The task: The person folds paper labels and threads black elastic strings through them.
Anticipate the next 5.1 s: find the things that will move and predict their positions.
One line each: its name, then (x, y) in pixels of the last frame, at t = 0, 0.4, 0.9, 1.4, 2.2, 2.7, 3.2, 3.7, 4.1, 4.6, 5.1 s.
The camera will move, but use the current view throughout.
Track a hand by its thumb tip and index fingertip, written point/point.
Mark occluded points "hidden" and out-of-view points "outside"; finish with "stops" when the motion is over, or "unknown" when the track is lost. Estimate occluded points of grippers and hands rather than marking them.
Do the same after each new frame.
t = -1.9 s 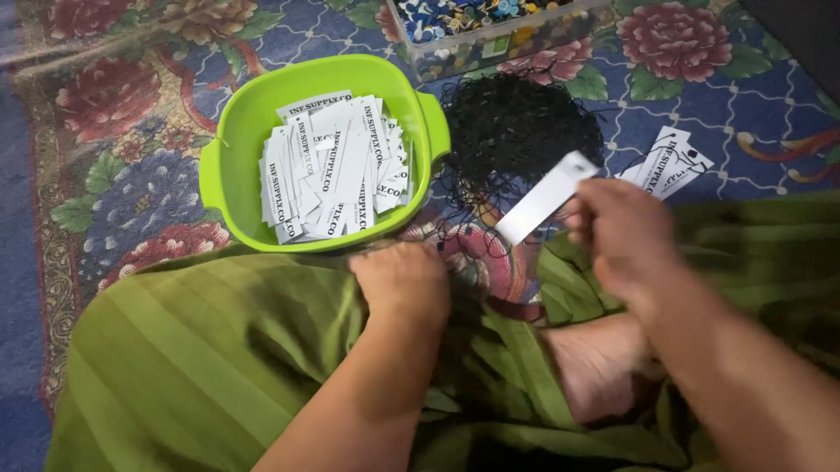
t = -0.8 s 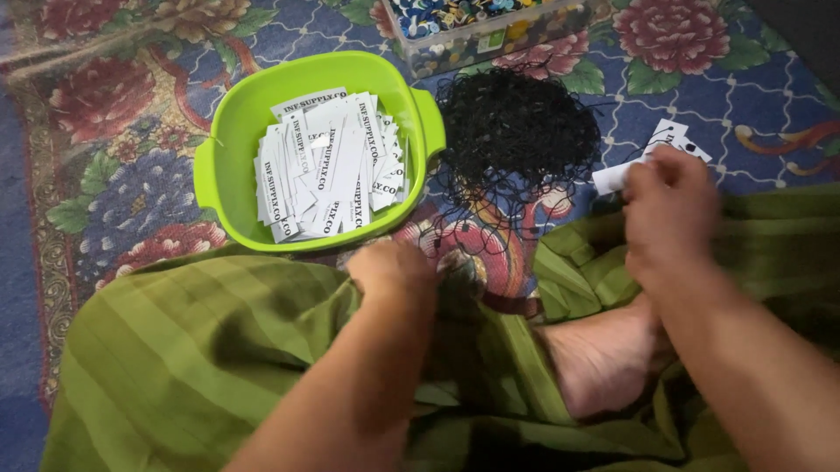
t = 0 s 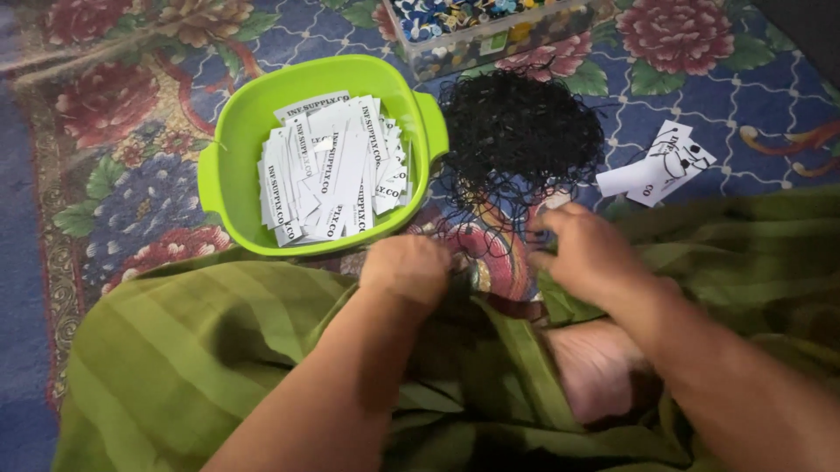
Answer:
white paper label: hidden hidden hidden hidden hidden hidden hidden (344, 160) (343, 156) (341, 165) (365, 136)
black elastic string: hidden (523, 225) (486, 240) (499, 213) (467, 232) (492, 219) (574, 149) (547, 174) (545, 174) (543, 178) (536, 179)
left hand: (426, 265)/(431, 269) (445, 263)/(445, 263) (494, 278)/(493, 213) (470, 229)/(470, 227) (477, 242)/(465, 250) (473, 245)/(475, 237) (456, 200)/(452, 192) (342, 211)/(334, 202) (332, 214)/(326, 207) (323, 211)/(319, 215) (339, 175)/(338, 179)
right hand: (534, 262)/(533, 231) (534, 247)/(528, 221) (503, 246)/(498, 240) (541, 190)/(537, 181) (481, 243)/(459, 220) (510, 218)/(499, 214) (578, 157)/(565, 152) (550, 180)/(546, 175) (548, 179)/(544, 177) (545, 185)/(539, 180) (539, 187)/(531, 179)

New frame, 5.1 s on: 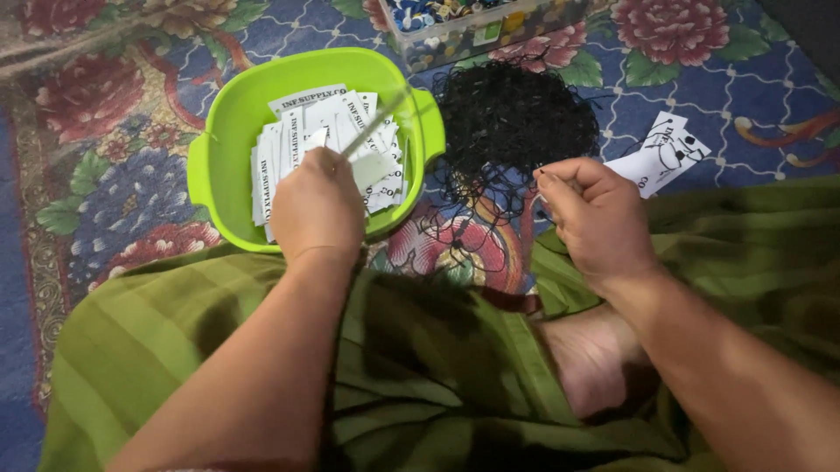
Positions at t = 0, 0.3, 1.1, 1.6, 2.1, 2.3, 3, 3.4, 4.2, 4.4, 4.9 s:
white paper label: (367, 128) (324, 160) (471, 262) (483, 256) (466, 272) (472, 261) (478, 294) (453, 277) (455, 239) (468, 247) (462, 266)
black elastic string: (541, 173) (535, 177) (486, 234) (490, 228) (481, 237) (479, 242) (481, 222) (483, 223) (468, 227) (474, 231) (470, 218)
left hand: (341, 167)/(340, 172) (296, 162)/(264, 135) (480, 237)/(475, 223) (486, 246)/(489, 227) (471, 239)/(484, 235) (467, 239)/(477, 241) (489, 241)/(476, 218) (447, 223)/(445, 222) (454, 208)/(457, 221) (469, 221)/(473, 233) (452, 207)/(453, 221)
right hand: (544, 181)/(536, 174) (540, 183)/(532, 178) (495, 245)/(480, 247) (506, 234)/(499, 245) (494, 238)/(491, 250) (491, 249)/(488, 252) (495, 235)/(485, 241) (536, 209)/(551, 208) (485, 237)/(467, 232) (480, 242)/(466, 247) (487, 229)/(474, 224)

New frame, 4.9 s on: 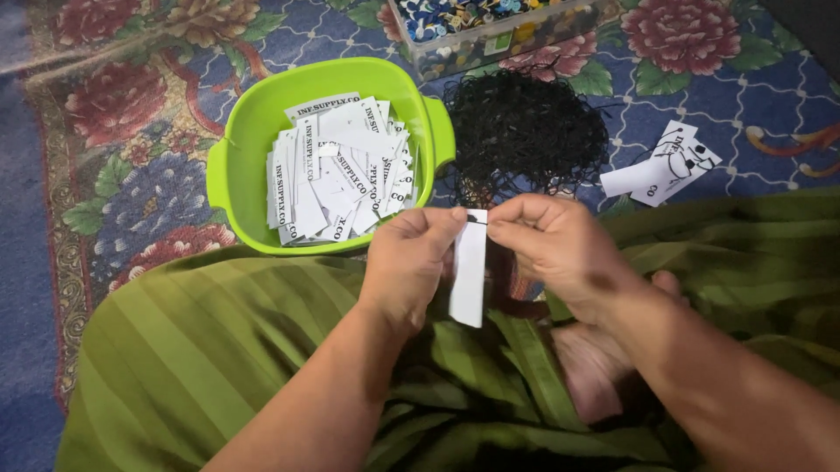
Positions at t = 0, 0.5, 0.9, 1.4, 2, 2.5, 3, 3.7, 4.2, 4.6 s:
white paper label: (469, 267) (468, 263) (475, 281) (467, 266) (465, 261) (477, 274) (467, 263) (610, 168) (650, 158) (658, 166)
black elastic string: (476, 220) (474, 225) (480, 227) (476, 221) (476, 226) (483, 227) (477, 228) (654, 149) hidden hidden
left hand: (459, 209)/(461, 222) (461, 212)/(475, 228) (486, 216)/(492, 213) (469, 214)/(473, 214) (458, 219)/(473, 235) (490, 218)/(494, 236) (466, 218)/(475, 233) (444, 201)/(445, 188) (380, 222)/(361, 175) (347, 198)/(352, 195)
right hand: (494, 231)/(480, 226) (491, 237)/(488, 226) (478, 239)/(471, 240) (488, 235)/(477, 234) (491, 240)/(485, 236) (478, 240)/(476, 238) (490, 241)/(485, 239) (650, 162)/(648, 164) (613, 188)/(620, 170) (546, 240)/(534, 223)

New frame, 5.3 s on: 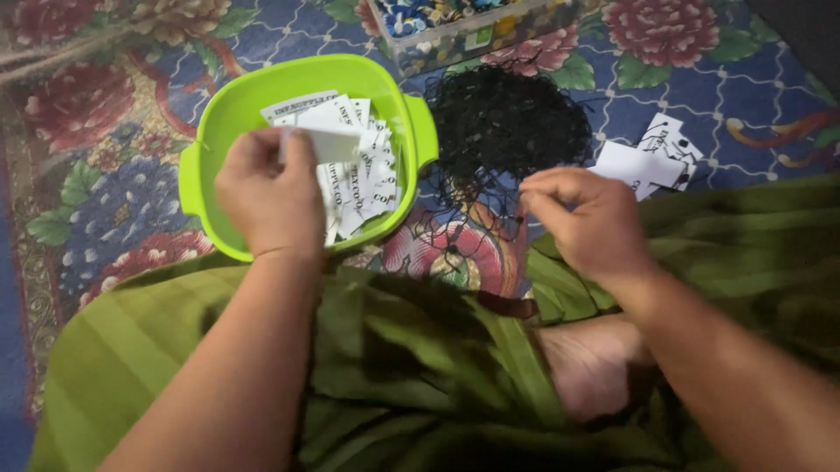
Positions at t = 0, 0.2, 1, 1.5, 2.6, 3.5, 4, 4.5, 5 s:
white paper label: (322, 143) (392, 176) (451, 307) (444, 330) (484, 240) (487, 274) (466, 290) (461, 291) (454, 292)
black elastic string: (520, 197) (519, 182) (505, 217) (591, 161) (509, 242) (495, 219) (477, 240) (486, 242) (471, 235)
left hand: (297, 140)/(296, 138) (361, 145)/(361, 137) (489, 245)/(495, 249) (478, 268)/(484, 273) (458, 238)/(452, 231) (492, 267)/(498, 225) (469, 236)/(480, 230) (478, 239)/(483, 246) (463, 229)/(470, 237)
right hand: (532, 194)/(520, 194) (529, 190)/(518, 186) (525, 213)/(510, 219) (602, 150)/(610, 165) (520, 245)/(513, 249) (501, 220)/(503, 224) (485, 254)/(479, 252) (491, 245)/(483, 235) (465, 240)/(458, 241)

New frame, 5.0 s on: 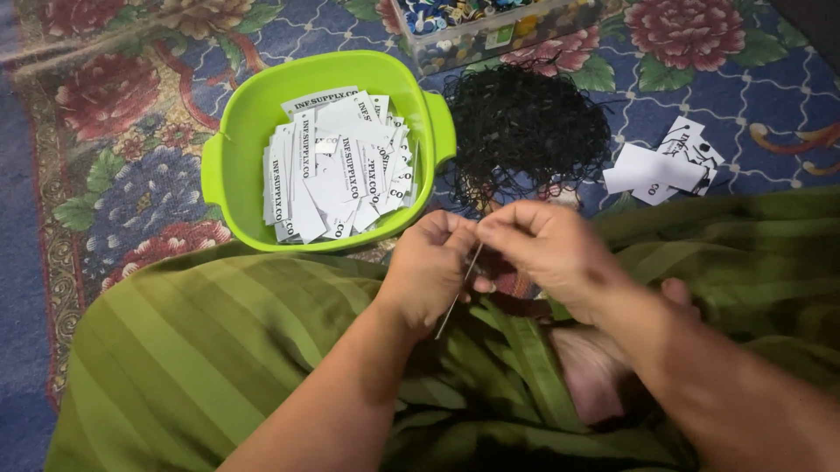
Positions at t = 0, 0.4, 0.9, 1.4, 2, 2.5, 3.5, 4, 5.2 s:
white paper label: (459, 288) (460, 307) (483, 300) (471, 277) (475, 277) (466, 274) (476, 256) (461, 264) (467, 269)
black elastic string: (478, 232) (480, 249) (483, 243) (482, 235) (480, 231) (476, 232) (482, 226) (472, 219) (483, 225)
left hand: (469, 226)/(477, 234) (476, 229)/(483, 236) (496, 249)/(491, 238) (469, 237)/(472, 223) (481, 221)/(488, 225) (468, 211)/(476, 219) (484, 215)/(493, 234) (454, 207)/(464, 223) (487, 212)/(498, 244)
right hand: (472, 236)/(464, 237) (485, 266)/(481, 261) (495, 240)/(487, 234) (494, 239)/(493, 229) (481, 251)/(475, 250) (489, 243)/(479, 247) (473, 241)/(469, 241) (485, 236)/(482, 235) (475, 237)/(472, 237)

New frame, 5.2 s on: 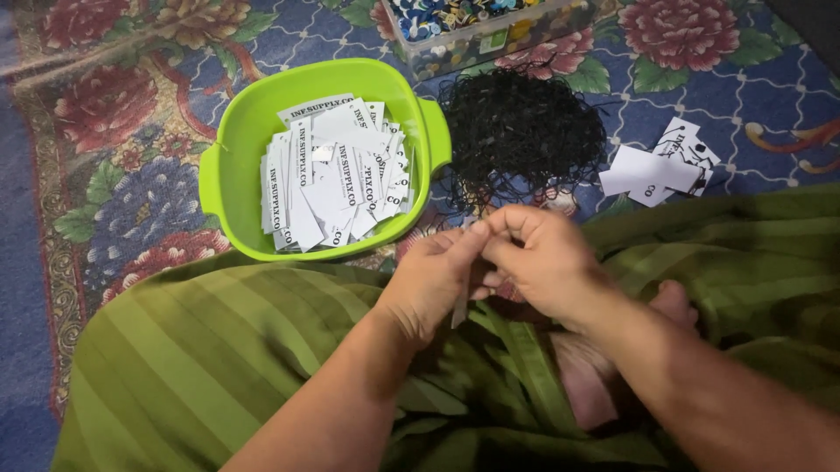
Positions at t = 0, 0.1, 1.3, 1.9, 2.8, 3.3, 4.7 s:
white paper label: (463, 275) (463, 272) (640, 160) stops
white paper label: hidden hidden hidden (323, 176) (340, 189) (459, 239) (447, 246)
black elastic string: (479, 231) (478, 230) (677, 158) stops
black elastic string: hidden hidden hidden (520, 229) (502, 206) (475, 227) (480, 235)
left hand: (484, 218)/(495, 249) (477, 224)/(489, 257) (345, 219)/(342, 204) (349, 212)/(339, 210) (355, 183)/(353, 218) (486, 242)/(486, 261) (475, 229)/(480, 263)
right hand: (472, 242)/(469, 243) (479, 246)/(475, 246) (599, 176)/(602, 160) (530, 249)/(524, 227) (512, 210)/(519, 209) (490, 215)/(488, 214) (487, 244)/(474, 251)

